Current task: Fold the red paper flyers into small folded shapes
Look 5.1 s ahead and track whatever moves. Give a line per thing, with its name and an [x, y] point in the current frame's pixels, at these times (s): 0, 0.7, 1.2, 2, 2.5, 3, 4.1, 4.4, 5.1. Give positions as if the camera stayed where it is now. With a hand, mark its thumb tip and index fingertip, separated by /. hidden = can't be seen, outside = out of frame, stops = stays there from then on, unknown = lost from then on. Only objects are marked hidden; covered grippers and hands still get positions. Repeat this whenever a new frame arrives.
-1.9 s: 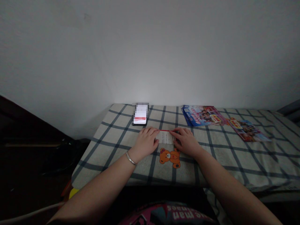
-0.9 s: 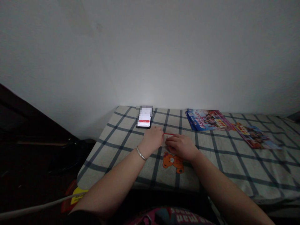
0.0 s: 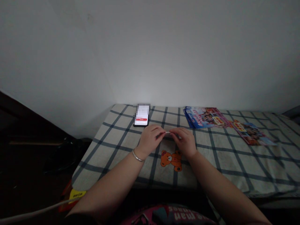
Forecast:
red and white folded paper flyer: [167, 133] [168, 131] [168, 129] [169, 128] [168, 128] [169, 127] [167, 130] [166, 127] [166, 126]
right hand: [172, 134]/[169, 133] [172, 135]/[169, 136] [172, 135]/[170, 137] [176, 133]/[175, 133] [176, 133]/[175, 133] [175, 132]/[175, 133] [172, 134]/[172, 134] stops

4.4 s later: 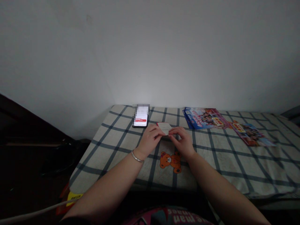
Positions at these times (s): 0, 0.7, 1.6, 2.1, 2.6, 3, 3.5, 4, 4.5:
red and white folded paper flyer: [165, 128] [165, 127] [168, 131] [168, 136] stops
left hand: [161, 134]/[164, 136] [165, 134]/[164, 135] [164, 135]/[165, 135] [162, 138]/[162, 140] [159, 136]/[161, 136] [159, 136]/[160, 136] [161, 139]/[165, 133] [165, 142]/[167, 132] [166, 143]/[166, 131]
right hand: [170, 135]/[170, 136] [170, 134]/[170, 135] [171, 135]/[171, 137] [173, 134]/[170, 132] [171, 137]/[169, 133] [171, 137]/[171, 130] [174, 133]/[173, 130] [174, 130]/[174, 131] [176, 132]/[176, 133]

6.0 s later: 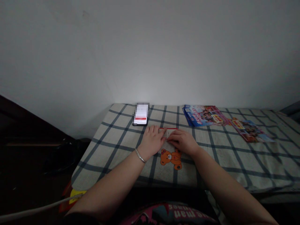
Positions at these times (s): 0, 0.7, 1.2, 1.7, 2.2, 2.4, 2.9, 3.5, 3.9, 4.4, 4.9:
left hand: [165, 137]/[166, 129] [164, 137]/[165, 129] [165, 138]/[166, 129] [167, 139]/[166, 129] [166, 138]/[165, 129] [161, 139]/[165, 130] [158, 138]/[159, 128] [158, 134]/[159, 133] [158, 132]/[160, 131] [165, 144]/[166, 137] [164, 141]/[164, 140]
right hand: [169, 142]/[168, 142] [172, 143]/[167, 143] [181, 144]/[176, 143] [185, 144]/[181, 145] [173, 138]/[174, 136] [174, 139]/[175, 134] [174, 138]/[174, 130] [175, 137]/[175, 126] [178, 134]/[179, 122] [171, 142]/[170, 138] [172, 137]/[173, 140]

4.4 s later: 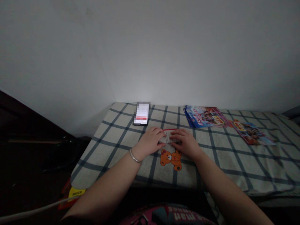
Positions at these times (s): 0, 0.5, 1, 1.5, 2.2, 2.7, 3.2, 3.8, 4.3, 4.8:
left hand: [165, 145]/[166, 137] [164, 141]/[164, 140] [162, 136]/[163, 137] [163, 136]/[163, 138] [159, 131]/[159, 133] [155, 131]/[156, 132] [158, 133]/[160, 134] [161, 134]/[162, 135] [158, 133]/[160, 134] [154, 131]/[155, 132]
right hand: [172, 143]/[170, 139] [172, 138]/[173, 140] [171, 136]/[169, 137] [170, 137]/[168, 138] [175, 135]/[174, 134] [177, 134]/[175, 133] [174, 134]/[173, 135] [172, 136]/[170, 136] [176, 133]/[173, 134] [177, 131]/[176, 132]

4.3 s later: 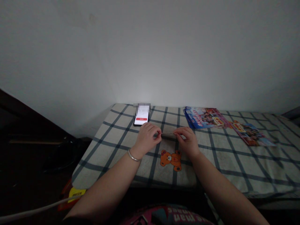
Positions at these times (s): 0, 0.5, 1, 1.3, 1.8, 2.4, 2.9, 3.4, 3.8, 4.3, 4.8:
red and white folded paper flyer: [167, 135] [167, 132] [167, 131] [168, 129] [167, 126] [167, 134] [169, 130] stops
left hand: [158, 134]/[160, 135] [154, 132]/[156, 132] [157, 130]/[160, 131] [160, 133]/[161, 133] [157, 132]/[158, 119] [157, 134]/[162, 124] [163, 136]/[164, 126] [164, 138]/[167, 137] [163, 140]/[167, 136] [163, 139]/[166, 138] [161, 137]/[166, 132]
right hand: [176, 134]/[173, 134] [177, 132]/[176, 133] [179, 132]/[175, 131] [180, 131]/[175, 130] [178, 131]/[175, 129] [177, 132]/[175, 125] [180, 132]/[176, 131] [180, 134]/[177, 131] [178, 140]/[171, 136] [169, 147]/[165, 145] [174, 139]/[168, 138]

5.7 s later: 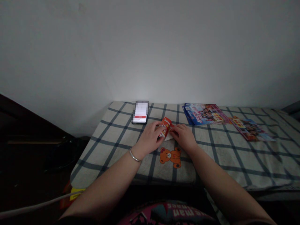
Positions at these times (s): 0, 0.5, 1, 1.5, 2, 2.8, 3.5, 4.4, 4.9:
left hand: [162, 137]/[167, 129] [163, 137]/[167, 132] [165, 140]/[171, 138] [167, 144]/[171, 141] [167, 143]/[172, 141] [165, 140]/[170, 138] [165, 140]/[169, 137] [167, 142]/[170, 137] [164, 140]/[167, 139]

